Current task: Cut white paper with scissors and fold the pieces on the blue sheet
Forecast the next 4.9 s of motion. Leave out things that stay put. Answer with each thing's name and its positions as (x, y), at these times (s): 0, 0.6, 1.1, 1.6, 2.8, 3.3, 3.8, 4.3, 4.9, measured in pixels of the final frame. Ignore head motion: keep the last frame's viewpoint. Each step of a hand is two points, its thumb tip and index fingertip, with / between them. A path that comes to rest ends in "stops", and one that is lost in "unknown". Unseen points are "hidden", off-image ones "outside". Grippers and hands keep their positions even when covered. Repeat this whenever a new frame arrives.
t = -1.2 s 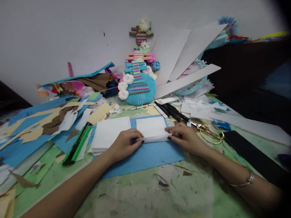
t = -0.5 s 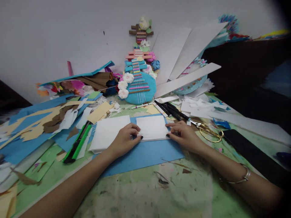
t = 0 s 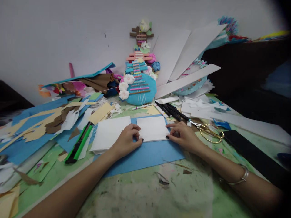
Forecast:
left hand: (141, 139)/(138, 141) (140, 139)/(143, 134) (147, 142)/(151, 140) (143, 139)/(149, 139) (146, 144)/(151, 138) (148, 146)/(153, 140) (156, 156)/(153, 142) (157, 157)/(150, 140) (157, 155)/(148, 138)
right hand: (168, 135)/(172, 139) (169, 135)/(168, 134) (164, 140)/(159, 139) (165, 140)/(159, 141) (167, 141)/(160, 140) (164, 143)/(159, 140) (158, 152)/(153, 143) (160, 148)/(161, 139) (162, 145)/(162, 140)

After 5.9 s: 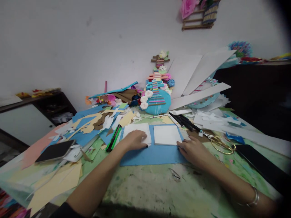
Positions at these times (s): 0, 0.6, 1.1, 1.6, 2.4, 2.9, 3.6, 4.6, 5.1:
white paper sheet: (136, 131) (138, 132) (167, 134) stops
left hand: (146, 145)/(145, 141) (152, 133)/(154, 132) (166, 144)/(169, 142) (159, 142)/(160, 144) (160, 142)/(160, 145) (160, 142)/(160, 146) (160, 145)/(163, 146) (159, 143)/(159, 145) (159, 141)/(156, 143)
right hand: (181, 147)/(180, 148) (178, 142)/(174, 132) (180, 141)/(173, 140) (185, 141)/(176, 139) (184, 140)/(176, 139) (183, 139)/(176, 139) (184, 144)/(176, 142) (181, 144)/(180, 145) (181, 142)/(183, 145)

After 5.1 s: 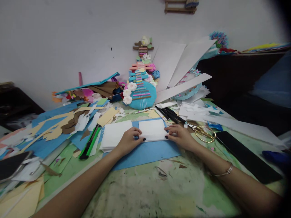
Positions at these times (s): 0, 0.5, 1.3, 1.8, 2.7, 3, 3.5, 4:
left hand: (144, 138)/(142, 141) (143, 138)/(139, 141) (143, 139)/(140, 138) (146, 141)/(147, 143) (150, 146)/(153, 141) (148, 147)/(153, 141) (145, 149)/(149, 142) (142, 148)/(148, 141)
right hand: (167, 136)/(169, 138) (167, 136)/(169, 139) (167, 137)/(169, 138) (164, 138)/(159, 140) (160, 147)/(153, 140) (159, 148)/(154, 140) (159, 147)/(154, 141) (167, 146)/(164, 144)

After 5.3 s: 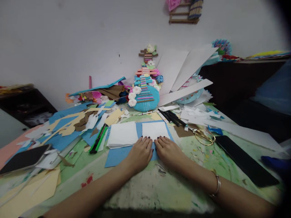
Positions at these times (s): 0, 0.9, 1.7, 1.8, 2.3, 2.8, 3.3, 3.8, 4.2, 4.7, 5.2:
white paper sheet: (123, 134) (124, 135) (156, 132) (156, 133) (154, 131) stops
left hand: (152, 150)/(153, 141) (119, 143)/(121, 141) (154, 143)/(156, 142) (153, 144)/(154, 143) (146, 141)/(147, 143) (146, 142)/(146, 145) (145, 142)/(146, 144) (145, 143)/(146, 144) (146, 143)/(146, 145) (146, 142)/(146, 143) (146, 141)/(146, 143)
right hand: (158, 148)/(155, 141) (168, 143)/(170, 146) (172, 138)/(165, 131) (173, 138)/(165, 136) (170, 138)/(163, 136) (171, 139)/(162, 137) (170, 140)/(162, 137) (170, 140)/(163, 137) (167, 141)/(162, 142) stops

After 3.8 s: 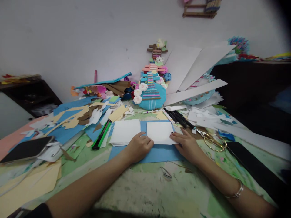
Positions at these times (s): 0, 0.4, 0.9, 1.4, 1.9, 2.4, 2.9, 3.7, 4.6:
left hand: (150, 143)/(151, 144) (151, 143)/(150, 145) (151, 142)/(151, 143) (151, 141)/(151, 143) (151, 141)/(151, 143) (150, 139)/(150, 141) (149, 138)/(147, 140) (149, 139)/(146, 141) (150, 138)/(156, 139)
right hand: (177, 142)/(169, 138) (174, 143)/(168, 144) (173, 142)/(168, 143) (173, 141)/(167, 141) (173, 142)/(167, 143) (174, 141)/(171, 142) (174, 140)/(175, 142) (173, 139)/(176, 142) (174, 139)/(167, 140)

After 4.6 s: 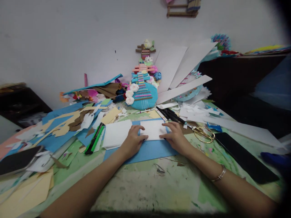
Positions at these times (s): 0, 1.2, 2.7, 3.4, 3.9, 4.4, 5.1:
left hand: (143, 137)/(149, 138) (151, 143)/(153, 141) (151, 143)/(153, 140) (148, 143)/(152, 139) (154, 151)/(153, 139) stops
right hand: (166, 136)/(160, 138) (160, 145)/(152, 139) (158, 145)/(153, 138) (167, 138)/(166, 138) (153, 155)/(153, 140) (160, 152)/(159, 139) (165, 149)/(162, 138)

